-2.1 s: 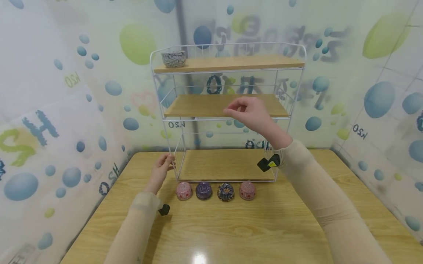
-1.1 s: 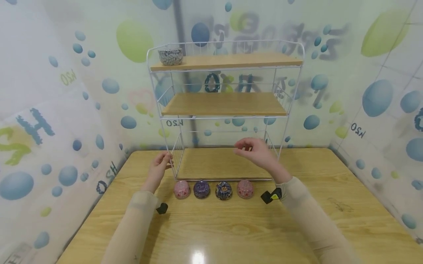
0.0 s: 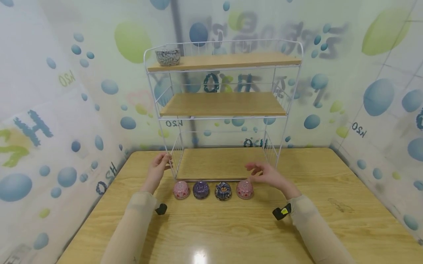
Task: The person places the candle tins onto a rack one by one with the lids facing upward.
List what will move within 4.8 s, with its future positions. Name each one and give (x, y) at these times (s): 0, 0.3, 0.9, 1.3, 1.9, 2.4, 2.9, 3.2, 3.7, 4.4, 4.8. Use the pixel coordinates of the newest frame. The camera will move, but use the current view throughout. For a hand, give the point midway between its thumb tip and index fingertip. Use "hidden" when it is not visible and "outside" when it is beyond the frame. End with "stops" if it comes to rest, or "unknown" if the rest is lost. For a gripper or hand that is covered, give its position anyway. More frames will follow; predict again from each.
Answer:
pink patterned candle tin: (245, 189) (245, 189) (245, 189) (244, 189) (244, 188) (242, 181) (235, 173) (230, 170) (226, 166) (222, 167) (222, 166)
right hand: (244, 173) (242, 181) (240, 187) (238, 189) (238, 188) (237, 181) (229, 173) (224, 170) (220, 166) stops

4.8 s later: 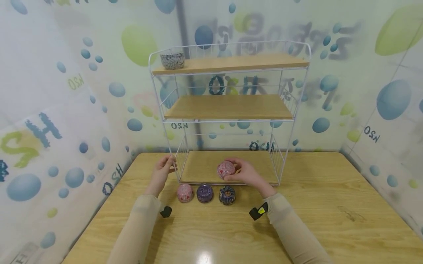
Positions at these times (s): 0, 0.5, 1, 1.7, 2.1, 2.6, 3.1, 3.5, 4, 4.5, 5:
pink patterned candle tin: (226, 170) (226, 170) (227, 168) (228, 165) (228, 164) stops
right hand: (221, 169) (221, 170) (222, 168) (224, 165) stops

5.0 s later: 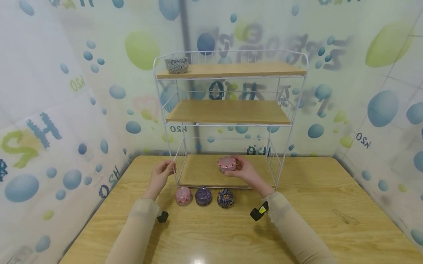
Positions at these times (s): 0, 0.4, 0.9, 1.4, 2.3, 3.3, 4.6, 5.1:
pink patterned candle tin: (227, 164) (228, 165) (229, 161) (228, 158) (231, 150) (231, 144) (235, 136) (235, 130)
right hand: (224, 165) (226, 165) (225, 162) (225, 158) (227, 150) (227, 145) (231, 136) (231, 130)

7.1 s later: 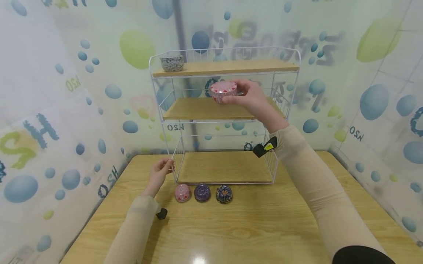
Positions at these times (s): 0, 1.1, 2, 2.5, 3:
pink patterned candle tin: (223, 92) (217, 74) (212, 51) (209, 50) (206, 50)
right hand: (220, 91) (213, 73) (208, 52) (205, 52) (200, 53)

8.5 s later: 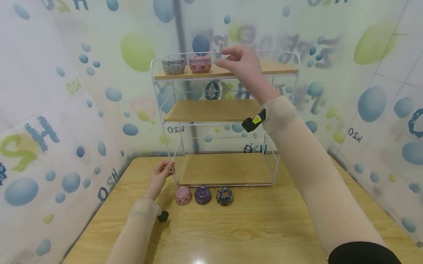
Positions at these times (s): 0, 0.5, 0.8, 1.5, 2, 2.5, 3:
right hand: (215, 56) (222, 71) (222, 86) (220, 122) (221, 141) (220, 163) (222, 175)

